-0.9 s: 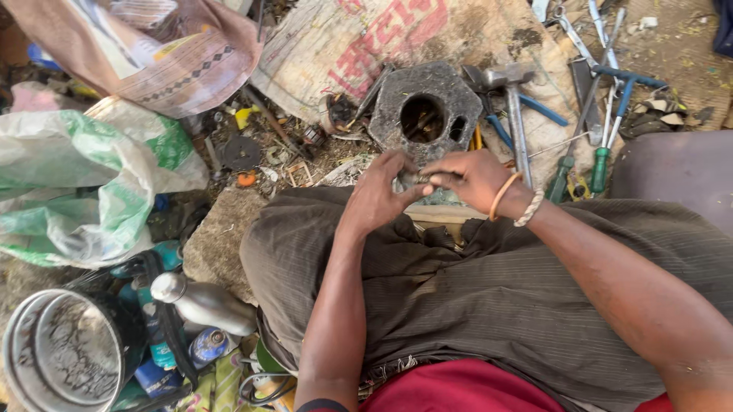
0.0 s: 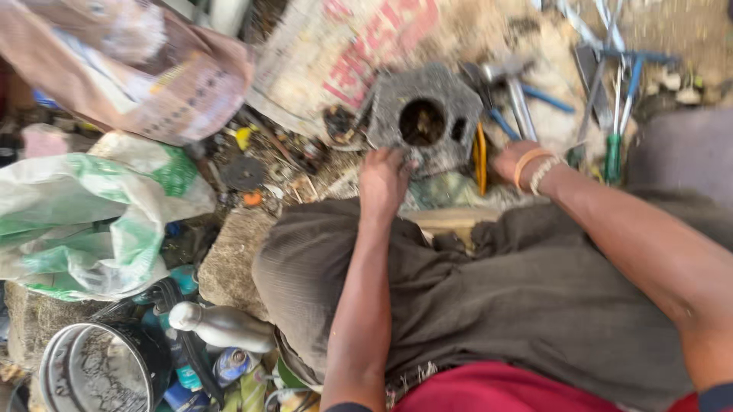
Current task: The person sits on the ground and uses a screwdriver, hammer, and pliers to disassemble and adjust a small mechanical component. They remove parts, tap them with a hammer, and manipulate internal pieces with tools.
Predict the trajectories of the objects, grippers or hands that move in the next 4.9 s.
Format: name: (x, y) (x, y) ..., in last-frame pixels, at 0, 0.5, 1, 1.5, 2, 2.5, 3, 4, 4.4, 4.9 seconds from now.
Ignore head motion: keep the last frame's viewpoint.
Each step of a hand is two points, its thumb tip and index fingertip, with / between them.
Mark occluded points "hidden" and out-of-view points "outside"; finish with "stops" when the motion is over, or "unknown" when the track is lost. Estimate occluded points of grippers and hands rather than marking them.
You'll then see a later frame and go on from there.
orange-handled screwdriver: hidden (521, 91) (452, 123) (457, 125) (464, 116) (483, 120) (461, 131) (471, 127) (461, 129) (555, 69)
small metal mechanical component: (405, 161) (415, 158) (415, 159) (417, 158) (417, 158) (414, 163) (418, 161) (422, 160) (424, 160) (409, 170)
left hand: (414, 164)/(404, 147) (419, 176)/(410, 144) (416, 176)/(411, 138) (418, 175)/(415, 140) (418, 175)/(410, 144) (417, 176)/(405, 146) (417, 176)/(406, 150) (420, 177)/(405, 154) (428, 178)/(412, 161) (429, 170)/(400, 160)
right hand: (504, 174)/(502, 170) (516, 92)/(526, 83) (455, 119)/(471, 105) (465, 123)/(478, 109) (478, 111)/(490, 100) (495, 115)/(512, 99) (468, 136)/(472, 125) (476, 127)/(472, 122) (505, 138)/(471, 121) (566, 87)/(567, 73)

